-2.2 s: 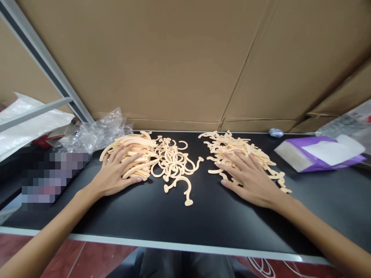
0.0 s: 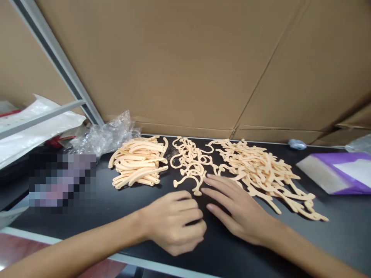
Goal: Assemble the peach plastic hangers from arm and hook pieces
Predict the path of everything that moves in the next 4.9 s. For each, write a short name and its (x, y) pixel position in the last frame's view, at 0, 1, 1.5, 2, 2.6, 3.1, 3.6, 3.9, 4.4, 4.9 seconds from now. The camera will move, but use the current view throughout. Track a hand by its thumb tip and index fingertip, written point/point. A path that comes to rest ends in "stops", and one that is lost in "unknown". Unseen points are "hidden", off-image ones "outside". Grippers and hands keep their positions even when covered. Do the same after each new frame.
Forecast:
peach grooved hanger arm: hidden hidden (152, 163) (187, 186) (199, 211) (200, 209) (197, 206) (198, 208) (196, 204) (193, 202)
peach hanger hook: (201, 180) (201, 180) (201, 180) (201, 180) (213, 181) (215, 180) (218, 179) (224, 177) (233, 174) (229, 173)
left hand: (201, 237)/(202, 230) (157, 173)/(157, 172) (164, 164)/(164, 163) (177, 174)/(178, 168) (185, 201)/(186, 201) (186, 202)/(192, 207) (186, 202)/(192, 207) (185, 203)/(200, 210) (184, 201)/(197, 207) (180, 197)/(192, 203)
right hand: (210, 205)/(201, 193) (211, 201)/(203, 196) (211, 204)/(200, 196) (216, 198)/(207, 198) (217, 194)/(214, 195) (222, 193)/(221, 194) (223, 191)/(221, 183) (225, 189)/(226, 186) (224, 189)/(229, 189) (223, 184)/(225, 190)

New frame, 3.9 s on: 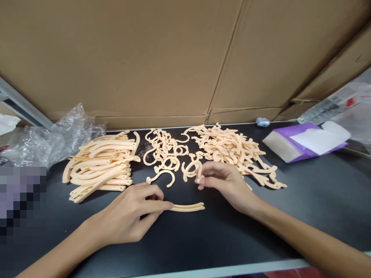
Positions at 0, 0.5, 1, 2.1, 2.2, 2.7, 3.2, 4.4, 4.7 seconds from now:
peach grooved hanger arm: (174, 208) (171, 204) (169, 202) (165, 199) (165, 199) (166, 200) (165, 200) (164, 199) (169, 188)
peach hanger hook: (198, 168) (206, 164) (202, 164) (193, 178) (193, 178) (190, 179) (186, 180) (193, 182) (212, 167)
left hand: (159, 206)/(176, 209) (157, 204)/(173, 207) (154, 200)/(167, 203) (158, 199)/(162, 201) (158, 199)/(163, 201) (160, 201)/(163, 202) (160, 200)/(162, 202) (161, 198)/(160, 201) (156, 193)/(160, 191)
right hand: (198, 182)/(200, 178) (197, 182)/(203, 181) (195, 178)/(199, 182) (191, 194)/(197, 201) (191, 194)/(197, 201) (190, 196)/(195, 203) (188, 196)/(194, 205) (191, 194)/(195, 201) (199, 178)/(201, 184)

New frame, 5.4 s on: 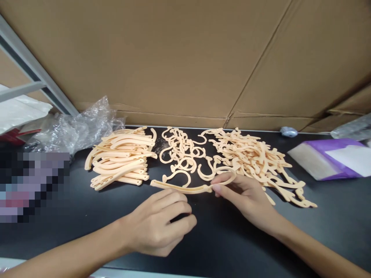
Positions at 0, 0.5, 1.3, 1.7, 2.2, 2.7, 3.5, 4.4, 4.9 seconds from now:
peach grooved hanger arm: (180, 189) (165, 199) (127, 157) (129, 160) (165, 192) (162, 194) stops
peach hanger hook: (228, 175) (218, 196) (167, 135) (169, 133) (198, 174) (197, 170) (194, 205) (190, 227) (191, 223)
peach grooved hanger arm: hidden hidden (144, 177) (174, 180) (218, 175) (218, 177) (231, 180) (233, 197) (232, 203)
left hand: (184, 223)/(195, 225) (188, 205)/(188, 203) (149, 154)/(148, 149) (151, 155)/(150, 151) (182, 195)/(180, 192) (180, 196)/(182, 194) (180, 197)/(187, 194) (180, 205)/(190, 199) (180, 204)/(188, 200)
right hand: (213, 183)/(214, 189) (202, 210)/(199, 209) (143, 178)/(147, 175) (197, 181)/(195, 185) (228, 163)/(224, 168) (223, 168)/(225, 174) (212, 184)/(213, 183) (212, 194)/(209, 196) (212, 200)/(210, 200)

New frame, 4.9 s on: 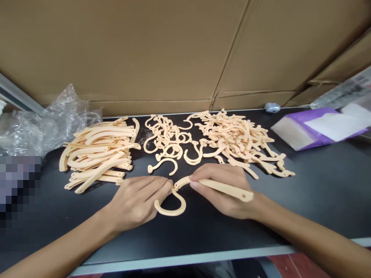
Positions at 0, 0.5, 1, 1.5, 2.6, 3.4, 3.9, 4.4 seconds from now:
peach grooved hanger arm: (145, 185) (145, 189) (144, 185) (142, 184) (118, 172) (148, 171) (151, 180) (152, 181)
peach hanger hook: (177, 209) (178, 209) (160, 183) (171, 177) (144, 134) (175, 127) (170, 138) (174, 143)
peach grooved hanger arm: (214, 185) (214, 184) (208, 170) (196, 188) (177, 170) (199, 164) (198, 168) (201, 167)
left hand: (165, 192)/(173, 188) (169, 194)/(175, 190) (168, 188)/(172, 186) (163, 186)/(169, 183) (144, 161)/(143, 156) (152, 172)/(156, 168) (157, 181)/(163, 180) (163, 231)/(181, 208)
right hand: (194, 184)/(192, 184) (195, 181)/(192, 186) (191, 176)/(198, 181) (219, 136)/(219, 150) (188, 173)/(187, 169) (201, 163)/(205, 168) (194, 168)/(193, 166) (204, 225)/(192, 202)

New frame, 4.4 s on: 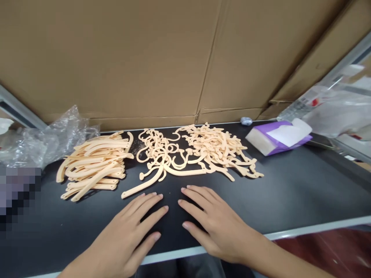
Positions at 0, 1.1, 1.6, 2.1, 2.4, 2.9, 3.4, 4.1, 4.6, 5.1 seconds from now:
peach grooved hanger arm: (143, 185) (142, 185) (126, 199) (110, 203) (111, 191) (114, 191) (114, 191) (115, 192) (115, 193) (112, 202)
peach hanger hook: (163, 152) hidden hidden (132, 177) (131, 177) hidden hidden (130, 180) (131, 177) (133, 175)
peach grooved hanger arm: (185, 172) (189, 170) (180, 185) (168, 192) stops
peach hanger end piece: (221, 171) (221, 171) (221, 171) (215, 176) (209, 182) (199, 179) (201, 189) stops
left hand: (152, 232)/(168, 209) (192, 174)/(189, 172) (181, 186)/(187, 185) (169, 192)/(171, 197) (167, 193)/(170, 197) (167, 193)/(168, 198) (169, 193)/(171, 195) stops
right hand: (187, 222)/(178, 203) (190, 224)/(186, 211) (211, 203)/(205, 204) (211, 177)/(210, 177) (207, 182)/(206, 184) (190, 172)/(183, 170) (191, 188)/(193, 194) (190, 190)/(195, 198) (193, 188)/(195, 197) (191, 187)/(194, 193)

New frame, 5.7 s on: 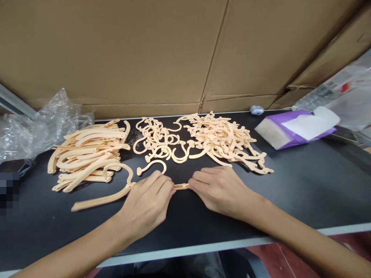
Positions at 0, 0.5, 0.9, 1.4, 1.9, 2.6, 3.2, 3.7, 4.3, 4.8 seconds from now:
peach grooved hanger arm: (103, 202) (100, 194) (101, 190) (100, 190) (103, 190) (102, 192) (109, 188) (113, 193) (129, 185) (138, 153)
peach hanger hook: (123, 168) (123, 167) (121, 172) (122, 172) (125, 169) (123, 173) (138, 158) (135, 158) (136, 140) (164, 105)
peach grooved hanger arm: (163, 186) (163, 186) (163, 186) (164, 188) (163, 187) (157, 187) (169, 186) (171, 186) (173, 170) (191, 150)
peach hanger end piece: (203, 185) (205, 183) (211, 184) (212, 186) (207, 185) hidden hidden hidden (208, 169) (231, 158)
peach hanger end piece: hidden (203, 152) (203, 152) (203, 150) (205, 153) (174, 183) (172, 179) (166, 183) (137, 161) (140, 155)
left hand: (171, 187)/(171, 193) (171, 186)/(170, 190) (173, 188)/(172, 191) (173, 188)/(173, 192) (172, 189)/(172, 192) (162, 188)/(172, 187) (166, 186)/(172, 183) (161, 181)/(168, 180) (126, 159)/(134, 156) (128, 149)/(137, 153)
right hand: (195, 183)/(198, 192) (196, 176)/(197, 181) (209, 150)/(201, 147) (205, 153)/(201, 155) (205, 156)/(196, 154) (181, 184)/(179, 192) (180, 182)/(178, 183) (174, 188)/(176, 179) (183, 172)/(181, 164) (195, 155)/(196, 154)

